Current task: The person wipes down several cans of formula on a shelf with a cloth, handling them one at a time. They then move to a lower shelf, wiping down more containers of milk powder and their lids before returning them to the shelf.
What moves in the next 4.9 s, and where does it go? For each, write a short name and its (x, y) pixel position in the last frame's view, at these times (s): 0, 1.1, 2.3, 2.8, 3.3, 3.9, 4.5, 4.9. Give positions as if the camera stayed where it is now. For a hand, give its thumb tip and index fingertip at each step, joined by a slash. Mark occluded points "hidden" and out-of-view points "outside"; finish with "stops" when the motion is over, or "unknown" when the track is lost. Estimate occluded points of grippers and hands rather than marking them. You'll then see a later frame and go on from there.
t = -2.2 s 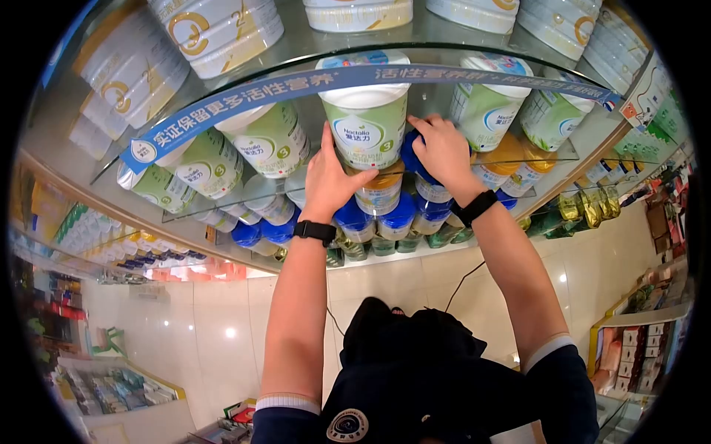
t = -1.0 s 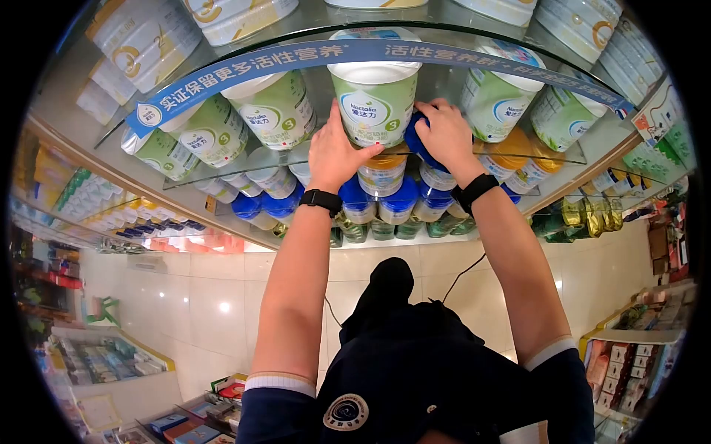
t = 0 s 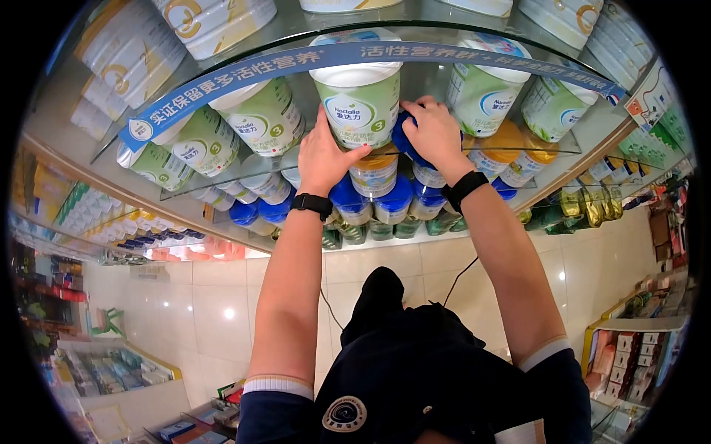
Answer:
right hand: (411, 119)/(404, 104) (409, 113)/(405, 96) (415, 119)/(409, 104) (412, 118)/(408, 103) (412, 117)/(408, 102) (412, 118)/(409, 106) (419, 124)/(415, 96) (388, 98)/(383, 84)

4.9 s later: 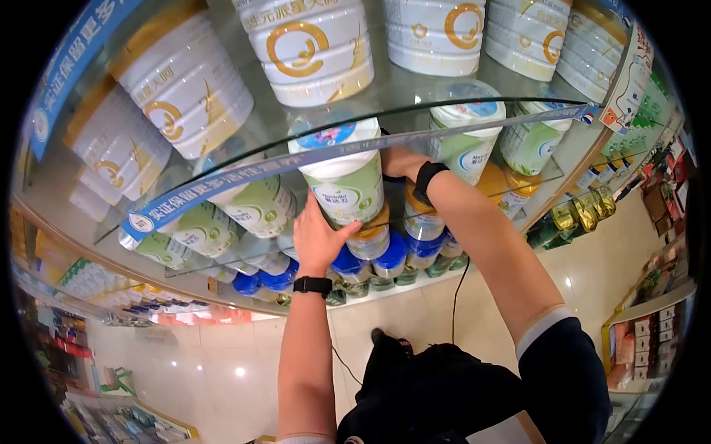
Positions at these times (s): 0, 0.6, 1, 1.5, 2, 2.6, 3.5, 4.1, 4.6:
blue cloth: (404, 206) (402, 225) (421, 229) (385, 253) (382, 253) (381, 252) (383, 252) (387, 234) (366, 263)
left hand: (356, 226)/(311, 189) (357, 225)/(312, 189) (355, 226)/(312, 188) (352, 226)/(312, 187) (351, 226)/(311, 188) (351, 226)/(312, 188) (351, 226)/(311, 188) (360, 231)/(314, 198) (333, 222)/(309, 179)
right hand: (372, 166)/(365, 151) (425, 237)/(406, 216) (432, 227)/(429, 188) (390, 240)/(386, 180) (386, 242)/(386, 180) (384, 243)/(386, 180) (386, 241)/(386, 181) (386, 219)/(382, 162) (380, 252)/(383, 189)

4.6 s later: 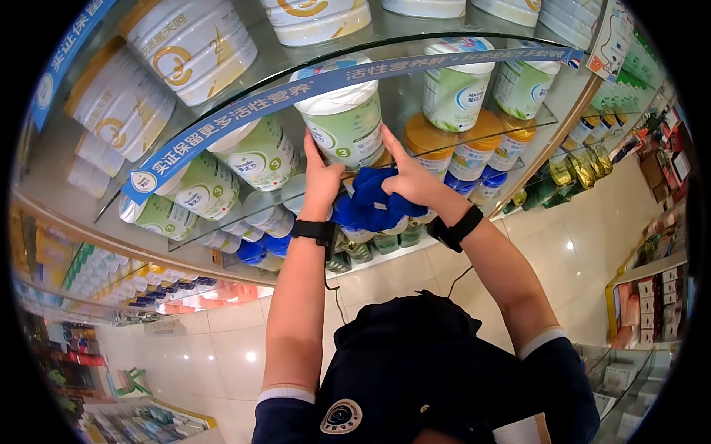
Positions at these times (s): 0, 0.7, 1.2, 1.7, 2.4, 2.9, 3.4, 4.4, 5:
blue cloth: (374, 200) (370, 197) (367, 203) (370, 206) (370, 207) (398, 137) (388, 154) (405, 119) (389, 139)
right hand: (388, 186)/(384, 128) (385, 183)/(384, 126) (382, 192)/(380, 132) (381, 195)/(381, 134) (383, 195)/(380, 134) (409, 134)/(407, 102) (390, 173)/(386, 138) (413, 114)/(414, 90) (383, 135)/(386, 112)

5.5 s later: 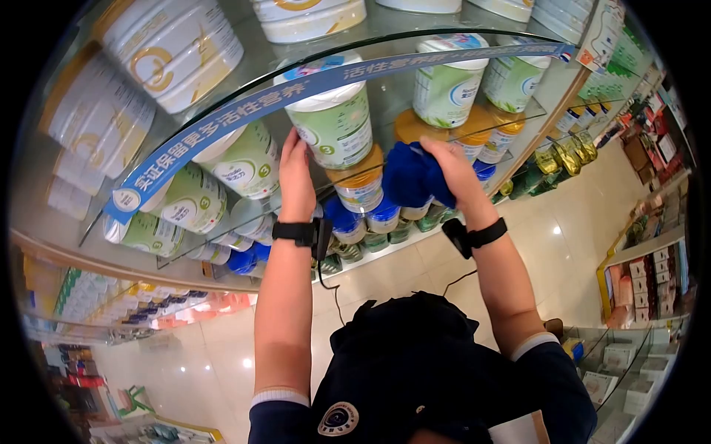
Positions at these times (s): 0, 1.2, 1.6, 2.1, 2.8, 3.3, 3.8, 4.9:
blue cloth: (414, 174) (403, 165) (400, 163) (405, 175) (291, 199) (280, 233) (272, 265) (233, 187)
green formula can with white lid: (330, 117) (365, 103) (370, 105) stops
green formula can with white lid: (241, 159) (241, 159) (241, 159) (241, 159) (243, 158) (241, 176) (241, 190) (264, 336)
left hand: (303, 143)/(297, 127) (322, 93)/(331, 92) (325, 104)/(331, 96) (293, 174)/(273, 164) (239, 165)/(201, 149) (242, 198)/(198, 162) (246, 234)/(203, 178) (209, 338)/(238, 317)
right hand: (422, 139)/(410, 153) (402, 130)/(406, 95) (396, 127)/(402, 93) (406, 143)/(407, 126) (268, 173)/(269, 120) (265, 212)/(277, 152) (270, 251)/(272, 185) (242, 219)/(234, 199)

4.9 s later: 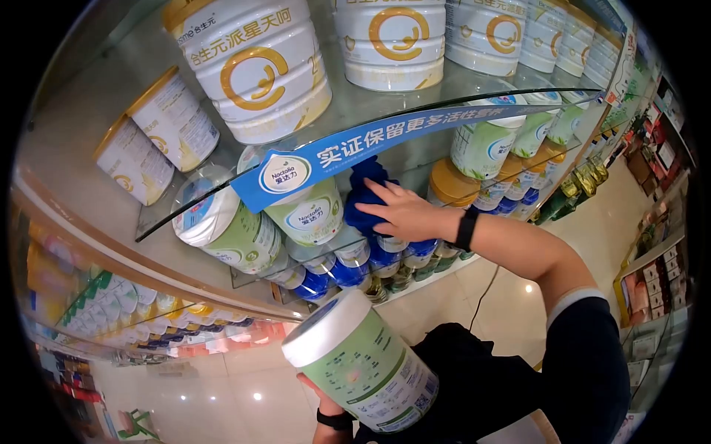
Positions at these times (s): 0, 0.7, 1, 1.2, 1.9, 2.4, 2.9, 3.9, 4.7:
blue cloth: (367, 194) (402, 162) (429, 187) (472, 204) (362, 210) (502, 307) (492, 256) (486, 200) (460, 188)
green formula can with white lid: (361, 361) (353, 365) (357, 352) (358, 351) (359, 369) (385, 350) (406, 261) (421, 177) (410, 159)
left hand: (300, 369)/(331, 343) (308, 373)/(340, 353) (306, 356)/(339, 335) (303, 351)/(335, 329) (307, 378)/(335, 352) (327, 358)/(358, 324) (374, 271)/(362, 246) (429, 199)/(388, 149) (425, 169)/(373, 134)
right hand: (378, 228)/(364, 208) (403, 161)/(406, 150) (440, 220)/(426, 199) (482, 204)/(473, 187) (385, 239)/(369, 231) (477, 285)/(461, 272) (473, 276)/(461, 223) (470, 203)/(459, 149) (445, 172)/(450, 131)

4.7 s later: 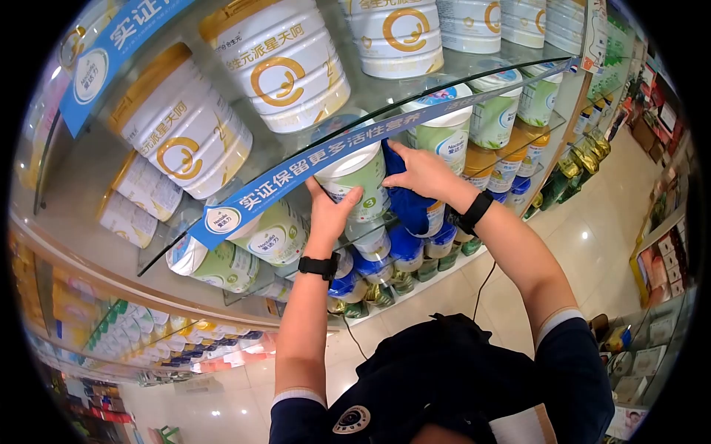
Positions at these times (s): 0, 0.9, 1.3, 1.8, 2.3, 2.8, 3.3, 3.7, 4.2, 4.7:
blue cloth: (408, 198) (405, 218) (344, 276) (312, 222) (298, 282) (320, 259) (319, 275) (323, 279) (325, 283) (329, 299)
green formula can with white lid: (270, 232) (270, 232) (270, 232) (270, 232) (270, 232) (267, 230) (269, 235) (278, 243) (279, 245) (283, 251)
left hand: (360, 187)/(314, 161) (338, 248)/(327, 233) (292, 312)/(286, 307) (282, 298)/(274, 290) (263, 294)/(259, 283) (267, 262)/(243, 240) (249, 249)/(236, 230) (244, 253)/(240, 233) (243, 257)/(242, 240) (250, 279)/(251, 262)
right hand: (387, 185)/(392, 141) (404, 190)/(405, 178) (347, 244)/(340, 246) (311, 220)/(308, 202) (303, 278)/(301, 260) (298, 234)/(300, 185) (305, 251)/(290, 204) (318, 256)/(298, 212) (317, 259)/(301, 212) (324, 276)/(308, 230)

